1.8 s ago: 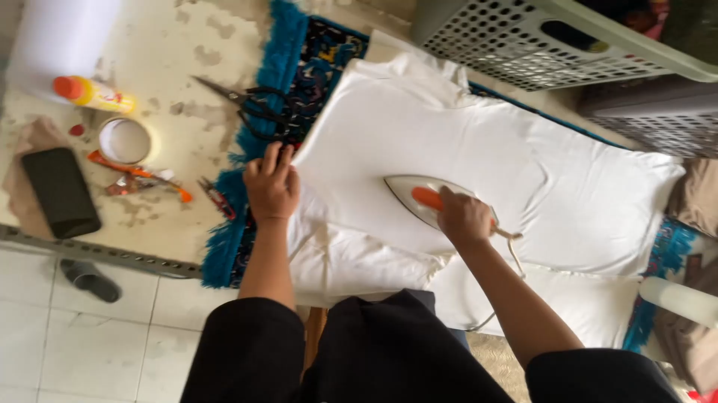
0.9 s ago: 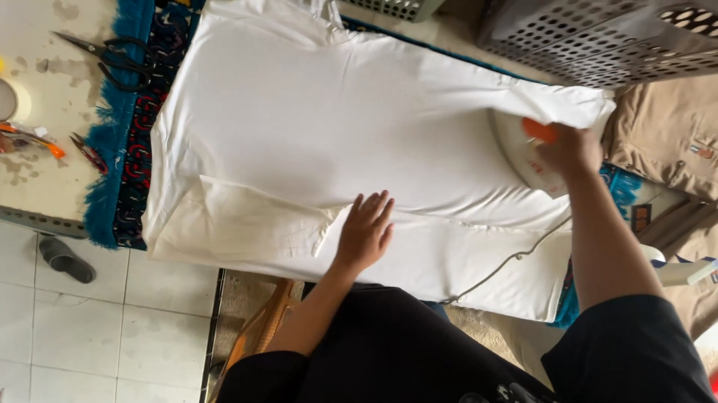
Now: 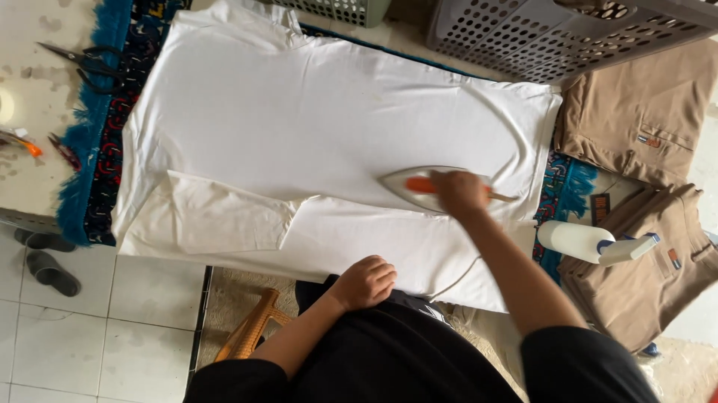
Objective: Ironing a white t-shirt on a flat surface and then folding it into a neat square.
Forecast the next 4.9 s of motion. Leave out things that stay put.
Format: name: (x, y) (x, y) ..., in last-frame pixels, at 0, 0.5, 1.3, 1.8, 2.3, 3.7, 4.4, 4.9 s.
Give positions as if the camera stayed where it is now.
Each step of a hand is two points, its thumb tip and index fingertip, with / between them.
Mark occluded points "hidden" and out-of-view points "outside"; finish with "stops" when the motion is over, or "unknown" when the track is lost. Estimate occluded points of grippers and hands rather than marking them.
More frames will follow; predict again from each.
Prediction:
white and orange iron: (435, 189) (481, 201) (512, 151) (536, 143) (535, 177) (442, 131) (412, 218) (75, 273)
left hand: (396, 286)/(395, 278) (373, 189)/(376, 169) (358, 143)/(348, 114) (361, 144)/(350, 114) (358, 142)/(349, 111) (314, 119)/(294, 88) (288, 292)/(299, 282) (67, 291)/(89, 289)
right hand: (443, 194)/(442, 190) (491, 209)/(484, 199) (516, 153)/(531, 141) (546, 142)/(560, 132) (548, 177)/(554, 170) (455, 127)/(463, 113) (418, 221)/(422, 222) (121, 310)/(103, 298)

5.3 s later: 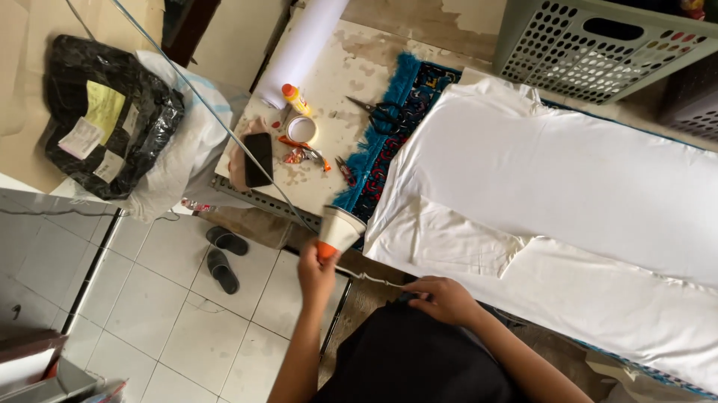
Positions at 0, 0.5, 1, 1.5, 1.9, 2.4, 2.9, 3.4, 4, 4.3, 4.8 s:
white and orange iron: (338, 233) (306, 188) (298, 189) stops
white t-shirt: (555, 218) (555, 218) (555, 218) (555, 218) (555, 218) (567, 222) (571, 230) (564, 244) (561, 254) (565, 257) (550, 255)
left hand: (341, 254)/(323, 243) (301, 205)/(292, 197) (318, 220)/(294, 221) (468, 196)/(472, 177) (537, 144)/(543, 129) (537, 137)/(545, 118) (510, 145)/(510, 125) (455, 175)/(466, 177) (438, 227)/(455, 220) (434, 231)/(457, 219) (430, 245)/(453, 236)
right hand: (410, 303)/(406, 289) (485, 334)/(479, 322) (577, 345)/(574, 340) (711, 281)/(715, 275) outside outside outside outside outside outside outside

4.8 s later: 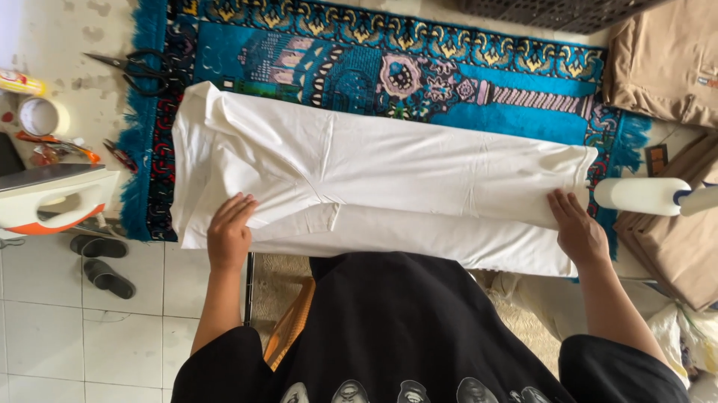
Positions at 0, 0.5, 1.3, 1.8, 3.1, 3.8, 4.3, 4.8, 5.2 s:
white t-shirt: (384, 185) (377, 189) (391, 186) (387, 187) (373, 193) (387, 199) (380, 200) (364, 199) (376, 193)
left hand: (236, 219)/(255, 202) (248, 228)/(264, 219) (212, 229)/(222, 213) (229, 192)/(236, 207) (344, 157)/(338, 128) (205, 116)/(211, 109) (178, 118)/(160, 111) (189, 124)/(180, 124) (177, 116)/(162, 113)
right hand: (572, 224)/(551, 193) (580, 227)/(567, 199) (573, 239)/(571, 206) (560, 238)/(555, 207) (515, 162)/(540, 137) (567, 157)/(572, 146) (594, 149)/(593, 156) (564, 142)/(584, 128) (543, 162)/(565, 145)

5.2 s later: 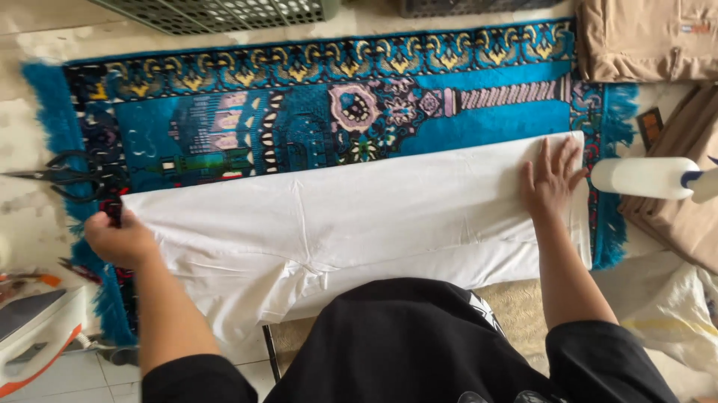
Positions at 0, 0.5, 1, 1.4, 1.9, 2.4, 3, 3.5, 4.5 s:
white spray bottle: (655, 178) (655, 178) (655, 178) (655, 178) (655, 178) (655, 178) (655, 178) (655, 178) (498, 296)
left hand: (123, 211)/(104, 214) (184, 202)/(155, 187) (261, 239)/(230, 223) (270, 305)/(237, 294) (131, 362)/(125, 359) (147, 327)/(144, 322) (160, 316)/(150, 315) (278, 297)/(275, 270) (315, 296)/(310, 267)
right hand: (528, 162)/(548, 137) (516, 177)/(540, 155) (510, 192)/(539, 165) (502, 215)/(528, 188) (455, 269)/(480, 250) (335, 299)/(358, 268) (346, 290)/(366, 264) (493, 264)/(542, 265) (505, 286)/(503, 254)

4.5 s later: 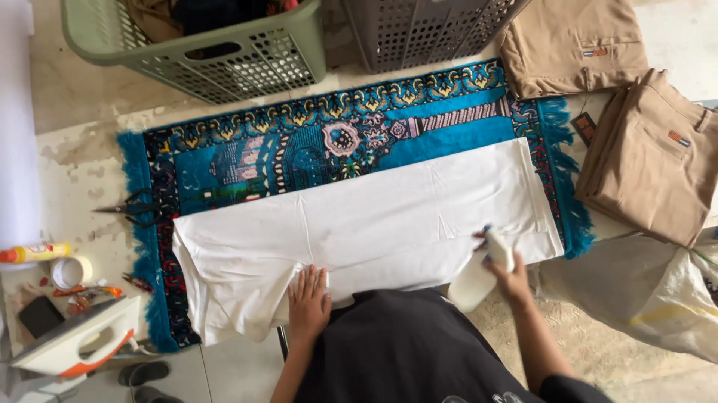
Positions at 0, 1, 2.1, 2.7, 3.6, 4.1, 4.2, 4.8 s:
white spray bottle: (480, 272) (435, 308) (479, 284) (508, 264) (337, 279) (258, 281) (252, 284) (332, 296)
left hand: (329, 295)/(323, 269) (352, 285)/(368, 272) (340, 278)/(332, 253) (330, 293)/(313, 270) (248, 324)/(236, 323) (266, 322)/(265, 317) (264, 323)/(267, 322) (275, 328)/(274, 323)
right hand: (484, 261)/(481, 237) (421, 316)/(426, 305) (483, 265)/(484, 264) (519, 241)/(521, 232) (316, 280)/(318, 279) (244, 295)/(247, 291) (236, 299)/(239, 292) (308, 291)/(311, 280)

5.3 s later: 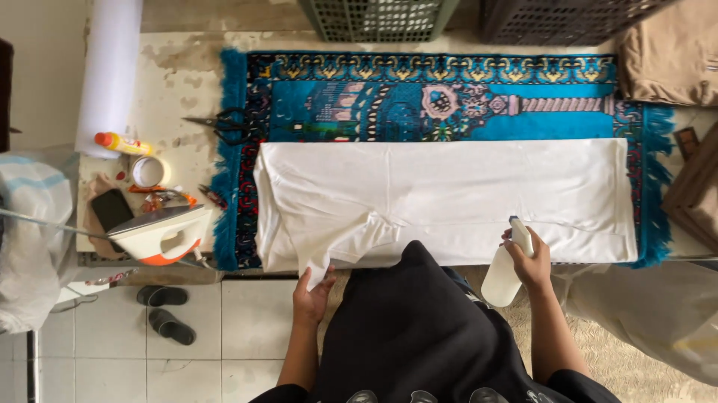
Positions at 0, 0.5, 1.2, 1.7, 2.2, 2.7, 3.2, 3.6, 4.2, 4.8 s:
white and orange iron: (163, 235) (163, 235) (163, 235) (163, 235) (171, 232) (382, 185) (432, 184) (427, 200) (445, 192) (433, 177)
white spray bottle: (507, 265) (617, 255) (670, 221) stops
left hand: (310, 265)/(322, 260) (311, 268)/(311, 270) (321, 306)/(314, 307) (206, 259)/(175, 277) (176, 242)/(158, 250) (388, 183)/(373, 198) (415, 211)/(406, 197) (395, 245)/(395, 220) (398, 230)/(390, 198) (410, 215)/(402, 187)
right hand: (503, 244)/(503, 236) (630, 225)/(631, 229) (671, 213)/outside (534, 268)/(553, 269) (516, 275)/(536, 273) (411, 229)/(413, 200) (433, 188)/(448, 167) (429, 204)/(441, 180) (449, 197)/(463, 174) (435, 179)/(447, 157)

